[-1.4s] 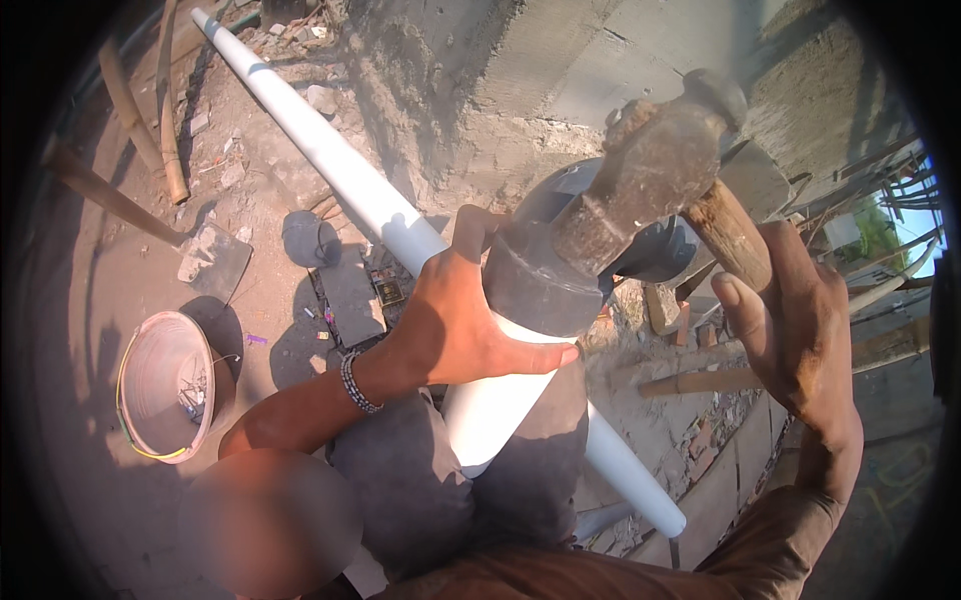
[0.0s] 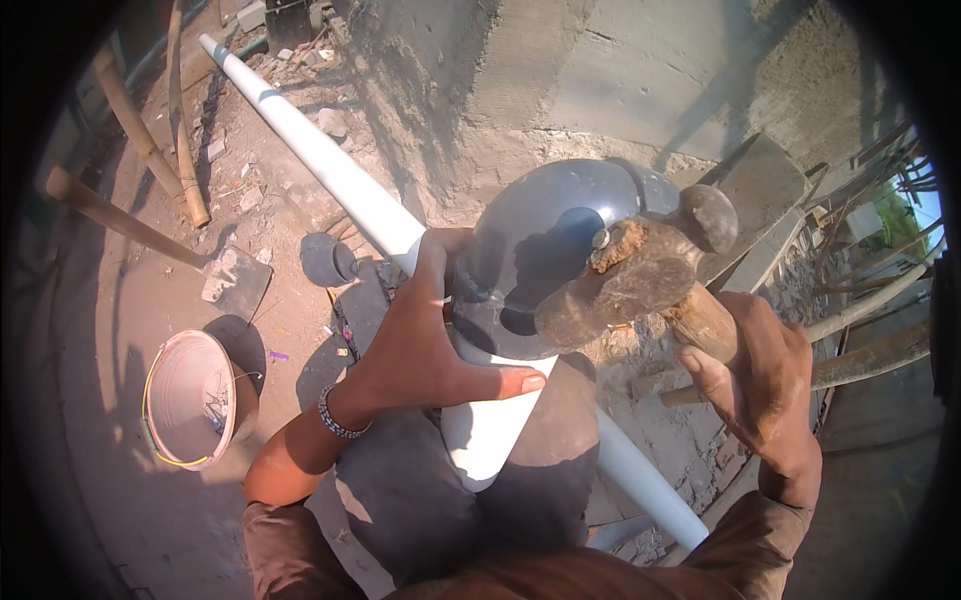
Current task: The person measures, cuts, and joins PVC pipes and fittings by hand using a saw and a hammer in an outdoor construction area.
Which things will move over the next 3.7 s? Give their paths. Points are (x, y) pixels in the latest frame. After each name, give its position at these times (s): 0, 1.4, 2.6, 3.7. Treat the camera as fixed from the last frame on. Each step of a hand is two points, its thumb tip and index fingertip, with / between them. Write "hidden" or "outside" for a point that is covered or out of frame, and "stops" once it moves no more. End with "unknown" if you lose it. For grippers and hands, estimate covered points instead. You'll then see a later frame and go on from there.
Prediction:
hammer with wooden handle: (668, 288) (645, 261) (626, 201) (599, 265)
short white PVC pipe with grey elbow fitting: (526, 307) (510, 332) (435, 326) (429, 350)
left hand: (529, 383)/(479, 241) (504, 353)/(487, 243) (520, 402)/(464, 303) (440, 282)/(404, 226)
right hand: (685, 351)/(714, 303) (632, 294)/(635, 253) (656, 263)/(630, 216) (636, 337)/(650, 239)

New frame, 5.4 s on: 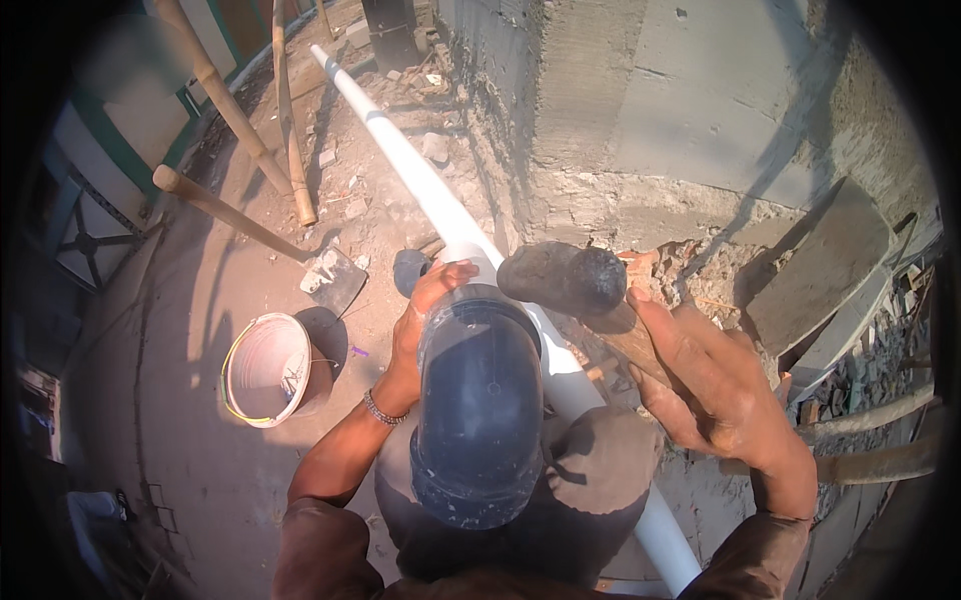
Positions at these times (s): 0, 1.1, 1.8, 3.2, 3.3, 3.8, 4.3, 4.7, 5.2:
hammer with wooden handle: (616, 322) (655, 346) (707, 351) (627, 282) (772, 270) (797, 266) (417, 243) (398, 301) (549, 251)
short white PVC pipe with grey elbow fitting: (476, 382) (501, 269) (413, 252) (363, 252) (359, 250) (380, 260) (370, 273) (371, 331) (351, 340)
left hand: (486, 324)/(462, 268) (519, 323)/(496, 269) (419, 223)/(414, 211) (270, 288)/(296, 267) (266, 289)/(294, 266) (285, 295)/(312, 274) (295, 305)/(325, 277) (300, 314)/(334, 280) (308, 327)/(332, 300)
right hand: (661, 382)/(641, 297) (640, 363)/(646, 322) (699, 336)/(662, 307) (645, 377)/(611, 346) (702, 350)/(658, 315) (567, 329)/(580, 301) (463, 357)/(501, 316) (475, 372)/(487, 326) (562, 347)/(547, 325)

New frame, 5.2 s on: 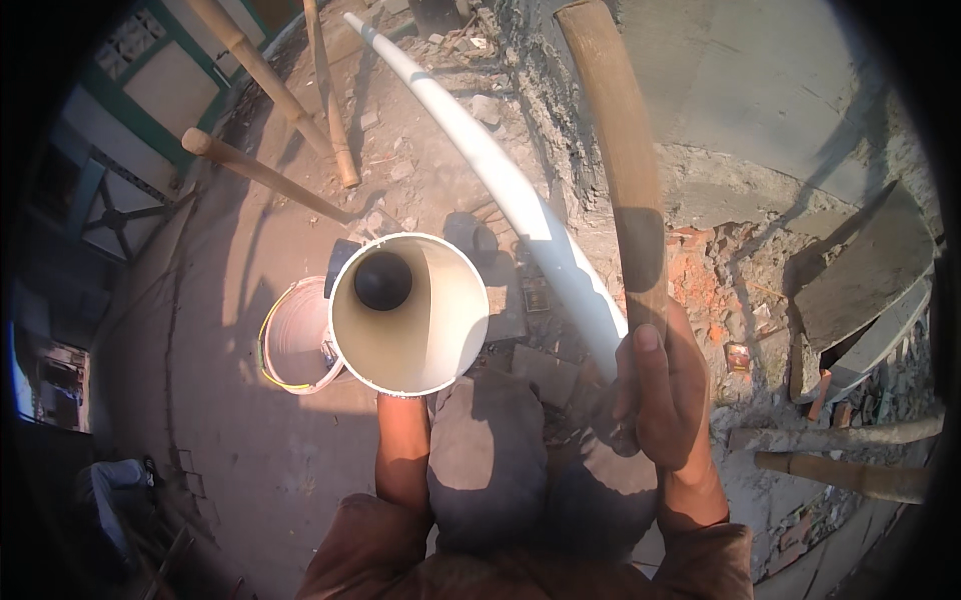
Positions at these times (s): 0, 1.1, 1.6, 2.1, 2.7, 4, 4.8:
hammer with wooden handle: (637, 225) (843, 351) (544, 232) (728, 243) (497, 228) (512, 154) (646, 125)
short white PVC pipe with grey elbow fitting: (402, 307) (453, 244) (444, 248) (439, 260) (441, 260) (466, 267) (473, 216)
left hand: (355, 294)/(382, 265) (360, 269)/(384, 251) (366, 271)/(394, 255) (368, 279)/(398, 259) (381, 275)/(412, 255) (413, 260)/(442, 254) (429, 204)/(456, 202)
right hand: (649, 329)/(627, 303) (714, 359)/(714, 329) (585, 379)/(611, 363) (651, 393)/(658, 383) (598, 390)/(613, 384) (579, 319)/(619, 283) (587, 312)/(615, 285)

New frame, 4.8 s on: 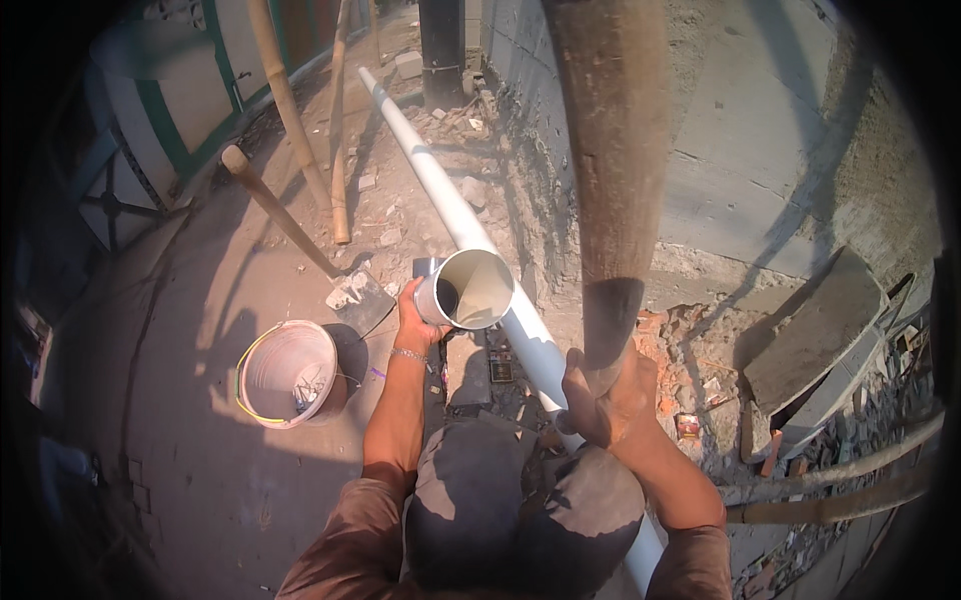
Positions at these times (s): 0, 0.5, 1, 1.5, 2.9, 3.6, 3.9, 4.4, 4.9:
hammer with wooden handle: (613, 225) (520, 275) (585, 227) (635, 278) (834, 436) (832, 423) (815, 333) (543, 276) (735, 235)
short white PVC pipe with grey elbow fitting: (458, 289) (467, 287) (453, 296) (461, 301) (449, 344) (466, 340) (467, 331) (427, 283) (434, 283)
left hand: (422, 274)/(445, 275) (432, 273)/(459, 269) (410, 276)/(435, 269) (411, 277)/(446, 270) (393, 281)/(414, 263) (406, 277)/(426, 259) (387, 268)/(411, 251) (360, 279)/(396, 261) (372, 281)/(405, 263)
right hand: (555, 369)/(578, 349) (564, 355)/(592, 336) (556, 360)/(585, 342) (589, 336)/(600, 344) (793, 438)/(787, 450) (862, 456)/(848, 435) (724, 358)/(719, 366) (587, 362)/(605, 358) (583, 351)/(606, 335)

